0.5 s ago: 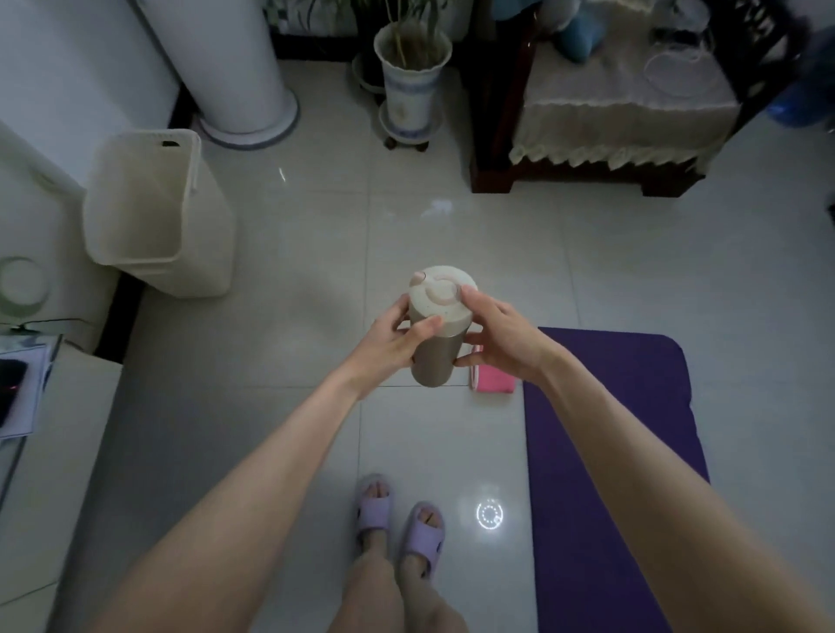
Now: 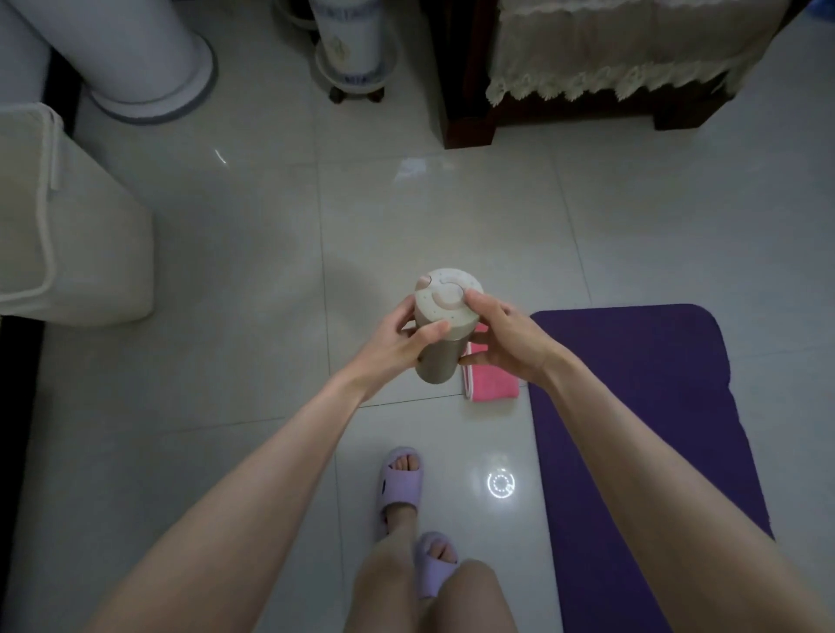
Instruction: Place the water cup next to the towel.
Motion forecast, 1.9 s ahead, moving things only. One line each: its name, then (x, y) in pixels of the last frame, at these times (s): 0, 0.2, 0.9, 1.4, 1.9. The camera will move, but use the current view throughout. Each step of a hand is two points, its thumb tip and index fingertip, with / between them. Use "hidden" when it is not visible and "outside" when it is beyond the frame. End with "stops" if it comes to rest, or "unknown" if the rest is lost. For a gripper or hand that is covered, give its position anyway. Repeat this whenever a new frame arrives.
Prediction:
beige lidded water cup: (445, 321) (443, 320) (444, 334) (443, 341) (444, 342)
left hand: (452, 322)/(450, 293) (452, 321)/(447, 297) (448, 339)/(447, 321) (447, 349)/(447, 331) (448, 349)/(448, 329)
right hand: (454, 294)/(438, 303) (450, 299)/(438, 305) (447, 324)/(440, 322) (448, 332)/(440, 328) (450, 333)/(442, 327)

